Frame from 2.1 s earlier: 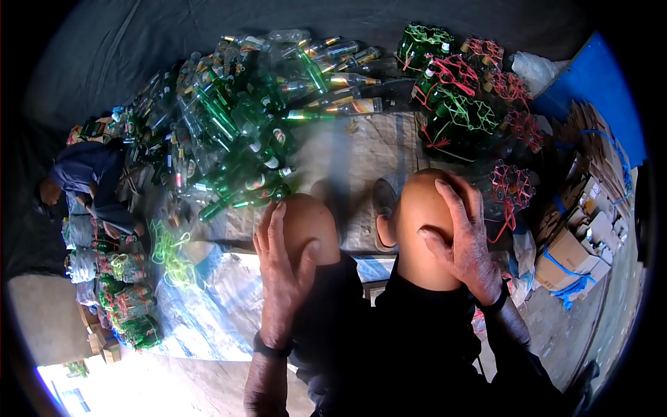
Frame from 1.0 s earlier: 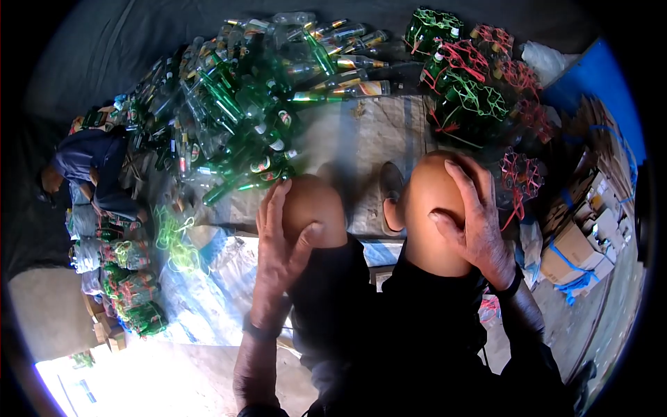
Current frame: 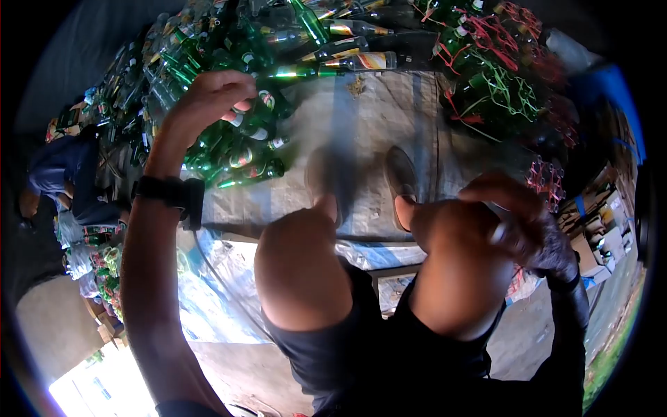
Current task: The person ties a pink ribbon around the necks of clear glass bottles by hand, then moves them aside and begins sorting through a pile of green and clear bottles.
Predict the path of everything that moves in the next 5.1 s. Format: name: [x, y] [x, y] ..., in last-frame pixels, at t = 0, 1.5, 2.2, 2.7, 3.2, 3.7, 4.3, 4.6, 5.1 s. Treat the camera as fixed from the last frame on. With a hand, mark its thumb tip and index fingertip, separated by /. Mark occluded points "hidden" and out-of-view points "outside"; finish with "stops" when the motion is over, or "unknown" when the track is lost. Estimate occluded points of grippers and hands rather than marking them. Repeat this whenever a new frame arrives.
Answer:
green bottle with neck label: [295, 73] [295, 73] [296, 70] [294, 70] [255, 53] [238, 53] [236, 53] [243, 50] [246, 56]
left hand: [251, 81]/[253, 81] [217, 208]/[213, 200] [327, 81]/[335, 68] [326, 77]/[327, 75] [265, 51]/[261, 46] [248, 50]/[245, 52] [250, 50]/[245, 53] [257, 48]/[248, 50] [258, 56]/[242, 61]
right hand: [486, 231]/[472, 196] [362, 228]/[364, 224] [385, 161]/[383, 158] [385, 173]/[384, 169] [382, 165]/[380, 161] stops

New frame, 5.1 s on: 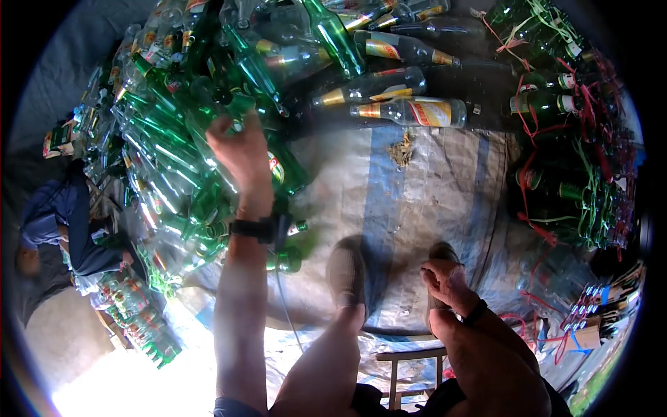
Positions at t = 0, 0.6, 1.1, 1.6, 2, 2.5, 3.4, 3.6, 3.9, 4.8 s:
large plain green bottle: [335, 39] [335, 39] [327, 34] [325, 32] [323, 67] [279, 137] stops
small clump of brown debris: [401, 151] [401, 151] [401, 151] [401, 151] [401, 151] [401, 151] [401, 151] [401, 151] [401, 151] [382, 216]
left hand: [252, 107]/[227, 116] [340, 63]/[311, 62] [350, 42]/[325, 45] [356, 39]/[341, 42] [360, 94]/[334, 78] [317, 146]/[289, 137] [309, 141]/[275, 137] [307, 143]/[273, 134] [308, 143]/[272, 137] [375, 211]/[378, 190]
right hand: [425, 269]/[424, 266] [425, 270]/[424, 266] [425, 269]/[424, 264] [424, 269]/[425, 264] [425, 269]/[424, 264] [425, 270]/[424, 264] [424, 269]/[425, 263] [424, 268]/[425, 263] [425, 258]/[425, 254] [381, 211]/[376, 212]

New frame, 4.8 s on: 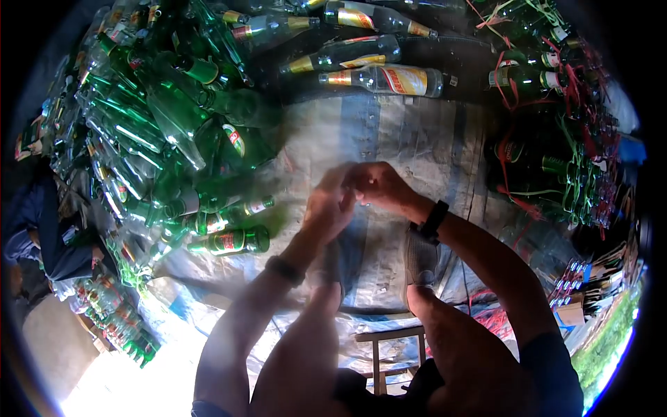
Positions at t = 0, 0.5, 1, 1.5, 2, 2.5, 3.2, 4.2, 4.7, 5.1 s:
clear bottle with gold label: [393, 79] [393, 79] [397, 80] [412, 95] [410, 113] [405, 107] stops
clear bottle with gold label: [351, 54] [351, 54] [351, 54] [351, 54] [351, 54] [351, 54] [350, 57] [404, 73] [476, 124] [378, 221]
left hand: [347, 182]/[349, 159] [279, 267]/[278, 262] [262, 336]/[260, 336] [262, 327]/[261, 327] [273, 285]/[272, 282] [323, 249]/[321, 245] [325, 246]/[324, 241] [326, 246]/[322, 242] [337, 226]/[335, 220] [406, 230]/[404, 171]
right hand: [353, 182]/[347, 183] [357, 117]/[348, 108] [356, 84]/[346, 74] [384, 103]/[385, 94] [409, 120]/[417, 96] [405, 116]/[412, 92] [397, 60]/[380, 31] [432, 94]/[437, 74] [448, 160]/[462, 131] [390, 222]/[398, 179]

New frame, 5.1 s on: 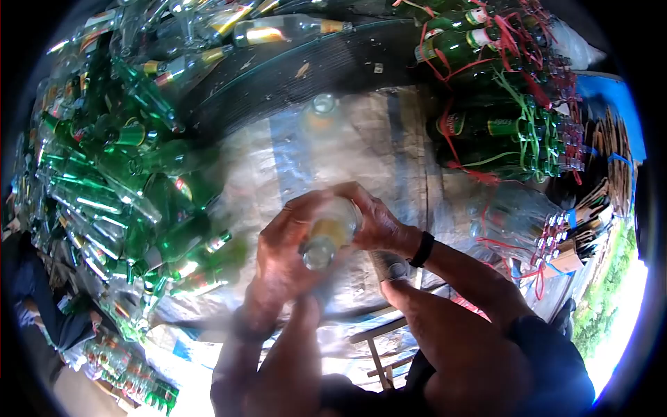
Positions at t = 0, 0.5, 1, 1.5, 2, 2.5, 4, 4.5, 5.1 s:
clear bottle with gold label: [320, 116] [320, 116] [320, 116] [320, 117] [323, 128] [326, 137] stops
clear bottle with gold label: [330, 229] [252, 174] [268, 136] [269, 137] [275, 146] stops
clear bottle with gold label: [286, 30] [286, 30] [286, 30] [286, 30] [286, 30] [286, 30] [319, 52] [378, 124] [365, 141]
left hand: [342, 242]/[322, 187] [279, 176]/[258, 154] [283, 144]/[266, 119] [292, 147]/[269, 115] [295, 159]/[275, 131] [296, 159]/[274, 131] [316, 244]/[306, 227] stops
right hand: [337, 230]/[334, 188] [313, 190]/[311, 165] [339, 177]/[338, 164] [321, 149]/[326, 112] [318, 155]/[317, 126] [322, 159]/[321, 129] [370, 69]/[375, 63] [408, 104]/[419, 98] [384, 133]/[395, 118]

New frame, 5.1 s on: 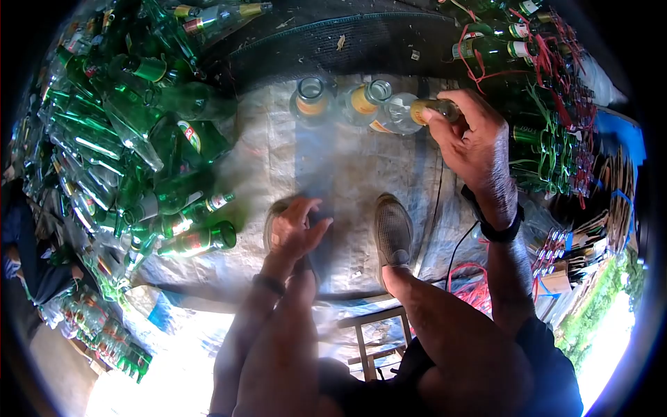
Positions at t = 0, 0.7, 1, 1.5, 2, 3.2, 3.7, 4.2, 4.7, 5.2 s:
unlabelled clear bottle: outside outside outside outside outside [459, 68] [462, 124] [417, 160] [390, 164] [399, 165]
right hand: [428, 109]/[441, 97] [442, 113]/[443, 83] [416, 32]/[410, 7] outside [383, 4]/outside [435, 77]/[452, 60] [437, 131]/[456, 109] [404, 170]/[419, 139] [372, 174]/[382, 138] [384, 175]/[395, 142]

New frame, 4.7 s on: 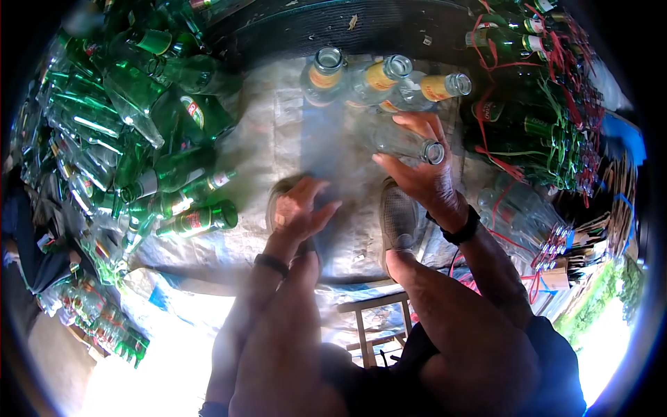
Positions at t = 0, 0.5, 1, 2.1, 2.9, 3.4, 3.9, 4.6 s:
unlabelled clear bottle: [403, 144] [412, 146] [420, 139] [424, 135] stops
right hand: [384, 153]/[397, 116] [396, 155]/[410, 122] [407, 151]/[424, 120] [473, 139]/[471, 104] outside outside outside unknown

